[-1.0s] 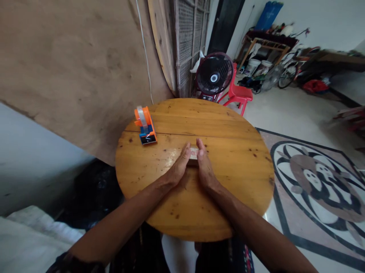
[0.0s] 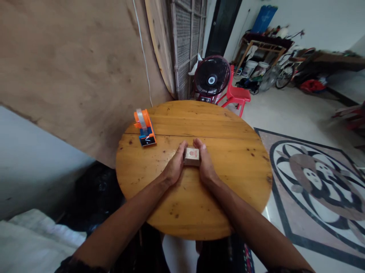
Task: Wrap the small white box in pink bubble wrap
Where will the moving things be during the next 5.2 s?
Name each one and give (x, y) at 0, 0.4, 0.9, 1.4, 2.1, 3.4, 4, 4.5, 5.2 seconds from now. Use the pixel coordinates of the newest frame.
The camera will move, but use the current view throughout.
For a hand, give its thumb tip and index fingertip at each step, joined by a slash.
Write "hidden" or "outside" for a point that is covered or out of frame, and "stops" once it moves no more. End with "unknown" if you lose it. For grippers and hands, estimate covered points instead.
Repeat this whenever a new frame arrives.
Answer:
small white box with red logo: (192, 155) (192, 156) (192, 156) (191, 156) (192, 158) (193, 161) (192, 167) stops
pink bubble wrap sheet: (192, 156) (192, 157) (192, 156) (191, 156) (192, 158) (196, 158) (200, 159) (206, 157) (206, 158)
left hand: (184, 142)/(190, 142) (182, 150)/(182, 147) (190, 156)/(189, 149) (192, 157)/(190, 145) (193, 160)/(190, 144) (190, 168)/(195, 147) (193, 175)/(200, 149) (196, 176)/(201, 156) (195, 173)/(198, 161)
right hand: (205, 144)/(196, 138) (203, 145)/(202, 141) (192, 149)/(192, 149) (193, 150)/(191, 150) (192, 157)/(191, 150) (207, 146)/(204, 145) (219, 140)/(217, 141) (227, 137)/(226, 137) (228, 136)/(228, 137)

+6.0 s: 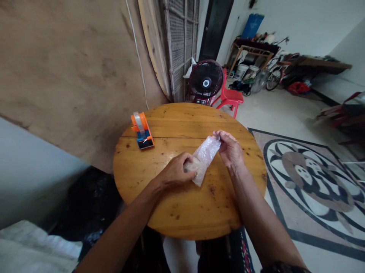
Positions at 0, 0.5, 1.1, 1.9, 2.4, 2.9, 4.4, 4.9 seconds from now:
pink bubble wrap sheet: (204, 157) (202, 156) (202, 157) (199, 156) (196, 155) (198, 155) (195, 153) (195, 153)
left hand: (195, 172)/(193, 164) (189, 163)/(187, 166) (190, 160)/(187, 161) (185, 154)/(185, 149) (178, 150)/(178, 153) (191, 148)/(184, 135) (175, 140)/(174, 144) (174, 139)/(173, 143)
right hand: (220, 132)/(220, 132) (212, 130)/(211, 132) (201, 146)/(205, 148) (206, 141)/(207, 138) (210, 138)/(207, 138) (208, 137)/(204, 140) (213, 137)/(214, 142) (214, 137)/(215, 143)

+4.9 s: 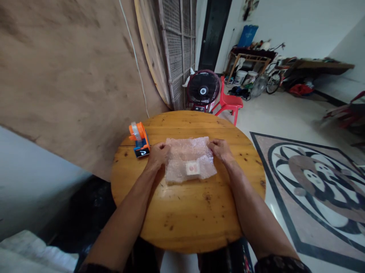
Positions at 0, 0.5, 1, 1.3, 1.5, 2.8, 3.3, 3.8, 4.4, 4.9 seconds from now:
small white box with red logo: (193, 169) (193, 169) (193, 169) (193, 169) (193, 169) (193, 169) (192, 170) (210, 165) (231, 160) (233, 159)
pink bubble wrap sheet: (190, 160) (190, 160) (192, 164) (192, 169) (192, 168) (192, 173) stops
left hand: (169, 147)/(168, 151) (168, 146)/(167, 144) (182, 154)/(186, 154) (185, 156)/(190, 153) (188, 156)/(194, 153) (187, 167)/(195, 157) (188, 168)/(196, 154) (185, 169)/(197, 151) (186, 168)/(196, 150) (185, 168)/(196, 147)
right hand: (209, 144)/(210, 149) (210, 146)/(209, 150) (209, 145)/(209, 150) (208, 145)/(209, 151) (210, 141)/(211, 146) (200, 157)/(195, 156) (195, 177)/(188, 166) unknown

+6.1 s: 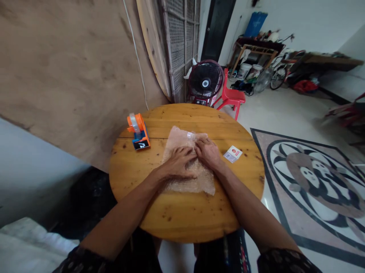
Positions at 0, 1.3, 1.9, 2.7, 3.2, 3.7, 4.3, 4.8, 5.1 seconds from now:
left hand: (196, 178)/(199, 156) (181, 161)/(184, 159) (184, 159)/(187, 157) (187, 165)/(189, 159) (186, 165)/(187, 159) (181, 161)/(187, 160) (181, 161)/(195, 146) (179, 162)/(192, 152) (179, 161)/(193, 153)
right hand: (196, 147)/(195, 146) (198, 158)/(194, 151) (197, 154)/(196, 151) (193, 156)/(193, 151) (194, 163)/(191, 151) (195, 158)/(193, 153) (196, 156)/(194, 155) (199, 154)/(196, 156) (198, 153)/(195, 154)

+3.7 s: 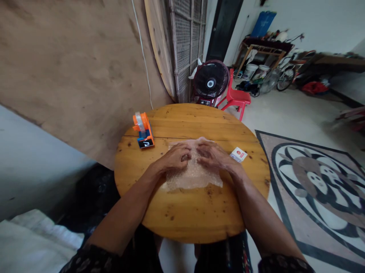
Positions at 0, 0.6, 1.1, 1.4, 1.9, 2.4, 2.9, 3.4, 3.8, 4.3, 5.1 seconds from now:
small white box with red logo: (238, 155) (238, 155) (238, 155) (238, 155) (238, 157) (237, 158) (191, 162) (190, 156) stops
pink bubble wrap sheet: (193, 165) (192, 166) (192, 166) (192, 166) (192, 166) (191, 166) (187, 166) (188, 165) (189, 165) (188, 166) (189, 154)
left hand: (185, 161)/(191, 160) (185, 161)/(199, 147) (183, 162)/(196, 153) (183, 161)/(197, 153) (183, 162)/(196, 151) (183, 162)/(195, 144) (185, 157)/(194, 141) (186, 157)/(195, 141) (186, 158)/(197, 143) (181, 159)/(196, 144) (185, 154)/(192, 140)
right hand: (199, 159)/(197, 154) (200, 156)/(198, 156) (203, 155)/(200, 156) (203, 154)/(199, 155) (224, 154)/(224, 144) (234, 158)/(239, 148) (194, 168)/(186, 152) (194, 163)/(191, 147) (194, 164)/(190, 147) (193, 172)/(190, 161) (194, 169)/(192, 173)

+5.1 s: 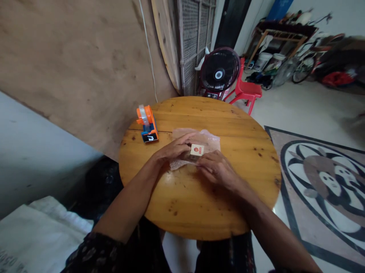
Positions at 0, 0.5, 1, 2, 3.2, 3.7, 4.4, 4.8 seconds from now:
left hand: (190, 150)/(198, 135) (194, 141)/(200, 139) (193, 150)/(198, 145) (193, 147)/(193, 147) stops
right hand: (199, 166)/(197, 169) (200, 156)/(196, 159) (199, 145)/(195, 146) (202, 145)/(205, 148) (201, 148)/(207, 151) (202, 148)/(208, 152) (202, 149)/(197, 148) (199, 149)/(195, 148)

